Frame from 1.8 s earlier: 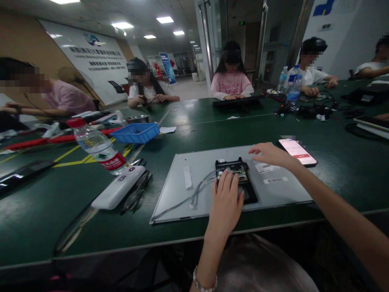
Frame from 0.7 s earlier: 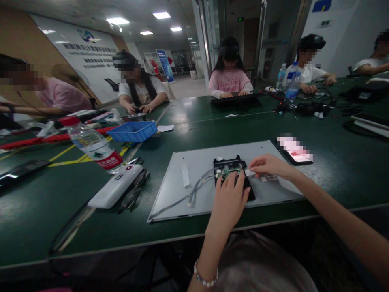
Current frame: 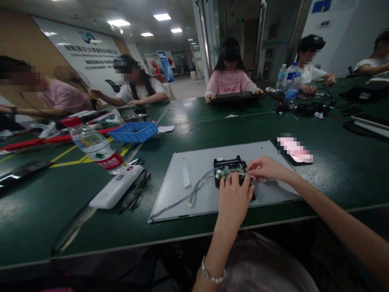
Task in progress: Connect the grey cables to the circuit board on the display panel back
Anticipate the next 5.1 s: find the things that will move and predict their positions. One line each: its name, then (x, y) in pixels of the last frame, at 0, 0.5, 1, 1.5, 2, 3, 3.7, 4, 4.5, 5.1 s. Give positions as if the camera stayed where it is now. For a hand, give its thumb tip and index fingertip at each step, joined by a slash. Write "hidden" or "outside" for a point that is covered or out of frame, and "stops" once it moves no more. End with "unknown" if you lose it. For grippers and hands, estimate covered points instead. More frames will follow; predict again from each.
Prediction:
long white tape strip: (186, 176) (186, 176) (186, 176) (186, 176) (186, 176) (186, 176) (186, 176) (185, 177) (188, 174) (192, 184)
left hand: (251, 187)/(250, 176) (250, 187)/(249, 177) (249, 187)/(250, 177) (250, 187)/(250, 172) (249, 187)/(249, 176) (244, 185)/(243, 173) (190, 174)/(192, 161) (186, 173)/(189, 166) (183, 166)/(188, 165) (191, 182)/(194, 175)
right hand: (249, 174)/(247, 173) (248, 175)/(247, 175) (251, 175)/(248, 176) (252, 174)/(249, 174) (251, 175)/(248, 175) (250, 171)/(248, 172) (250, 169)/(248, 172) (250, 168)/(248, 172) (251, 165)/(247, 166) (204, 218)/(194, 203)

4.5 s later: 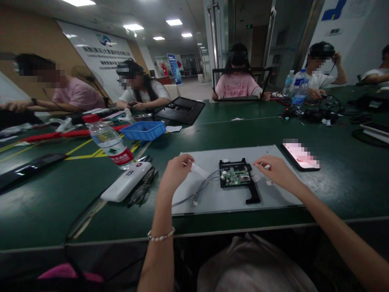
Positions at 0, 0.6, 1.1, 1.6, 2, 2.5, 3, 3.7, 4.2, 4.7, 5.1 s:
long white tape strip: (199, 170) (201, 181) (206, 189) (208, 192) (205, 184) (207, 186) (202, 177) (198, 171) (200, 180) stops
short white tape piece: (257, 177) (257, 177) (257, 177) (257, 177) (256, 177) (256, 177) (261, 169) (239, 158) hidden hidden hidden
left hand: (191, 164)/(196, 164) (198, 180)/(200, 174) (204, 188)/(207, 186) (206, 190)/(208, 187) (206, 191)/(207, 184) (205, 184)/(207, 180) (206, 189)/(209, 189) (201, 183)/(205, 181) (205, 185)/(208, 173) (213, 182)/(216, 166) (234, 158)/(238, 138)
right hand: (257, 167)/(253, 167) (210, 215)/(201, 200) (212, 214)/(205, 203) (214, 212)/(208, 207) (238, 188)/(231, 186) (258, 178)/(252, 174) (266, 169)/(263, 170) (236, 162)/(233, 159) (230, 158)/(229, 161) (256, 155)/(254, 154) (255, 158)/(252, 154)

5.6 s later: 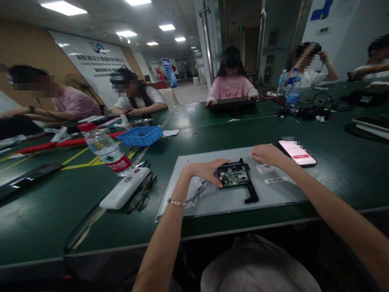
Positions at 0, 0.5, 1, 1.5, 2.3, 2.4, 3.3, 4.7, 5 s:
left hand: (222, 188)/(232, 161) (222, 190)/(232, 162) (222, 191)/(227, 157) (221, 190)/(228, 159) (220, 190)/(230, 164) (220, 190)/(230, 164) (220, 189)/(231, 163) (260, 187)/(252, 171) (260, 188)/(251, 171)
right hand: (252, 156)/(252, 157) (253, 156)/(252, 157) (249, 154)/(247, 154) (238, 160)/(236, 162) (238, 162)/(234, 164) (238, 162)/(234, 164) (238, 161)/(234, 162) (264, 168)/(258, 163) (265, 168)/(258, 167)

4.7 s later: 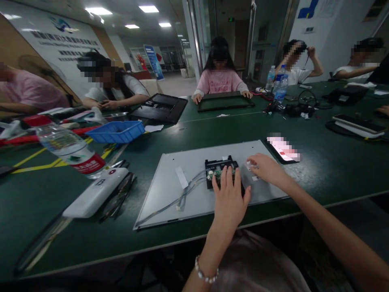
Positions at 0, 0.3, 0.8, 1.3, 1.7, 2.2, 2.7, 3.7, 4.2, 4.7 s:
short white tape piece: (250, 166) (246, 165) (248, 166) (243, 172) (241, 174) (243, 173) (242, 175) (242, 175) (242, 175) hidden
left hand: (248, 187)/(240, 170) (248, 188)/(239, 171) (248, 188)/(238, 169) (242, 185)/(236, 170) (244, 187)/(244, 178) (244, 187)/(242, 173) (243, 187)/(244, 177) (244, 187)/(244, 175) (188, 189)/(185, 175) (190, 190)/(195, 182)
right hand: (252, 167)/(247, 162) (253, 167)/(246, 166) (251, 166)/(246, 166) (247, 171)/(245, 170) (244, 174)/(242, 175) (247, 173)/(243, 172) (247, 176)/(242, 177) (249, 186)/(239, 175) (249, 188)/(244, 174) (250, 190)/(244, 177)

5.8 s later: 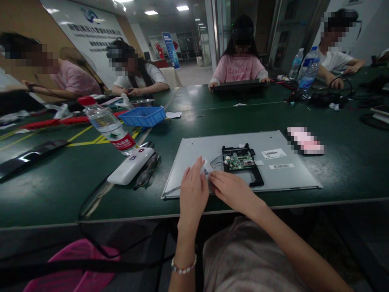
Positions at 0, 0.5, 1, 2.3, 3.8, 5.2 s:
long white tape strip: (207, 167) (208, 167) (209, 165) (201, 154) stops
left hand: (204, 175)/(203, 159) (207, 171)/(209, 165) (210, 169)/(209, 158) (206, 160)/(205, 160) (236, 165)/(236, 149) (226, 169)/(231, 140)
right hand: (213, 188)/(207, 182) (215, 194)/(209, 183) (232, 189)/(222, 178) (272, 156)/(267, 153) (257, 139)/(254, 140) (232, 144)/(229, 146)

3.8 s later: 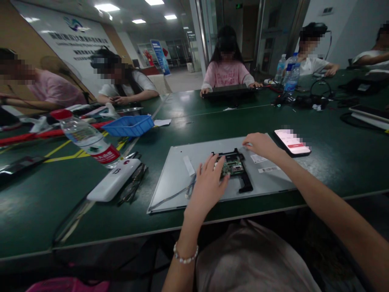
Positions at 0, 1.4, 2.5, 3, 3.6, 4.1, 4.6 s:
short white tape piece: hidden hidden hidden (254, 157) (255, 156) (247, 164) (246, 166)
left hand: (225, 173)/(224, 157) (215, 178)/(220, 147) (216, 177)/(218, 143) (236, 174)/(236, 152) (245, 180)/(244, 164) (247, 179)/(245, 166) (254, 180)/(249, 170)
right hand: (246, 144)/(243, 145) (221, 151)/(219, 153) (245, 146)/(240, 146) (263, 158)/(259, 156) (259, 157)/(257, 157) (249, 164)/(247, 165) (247, 166)/(245, 165)

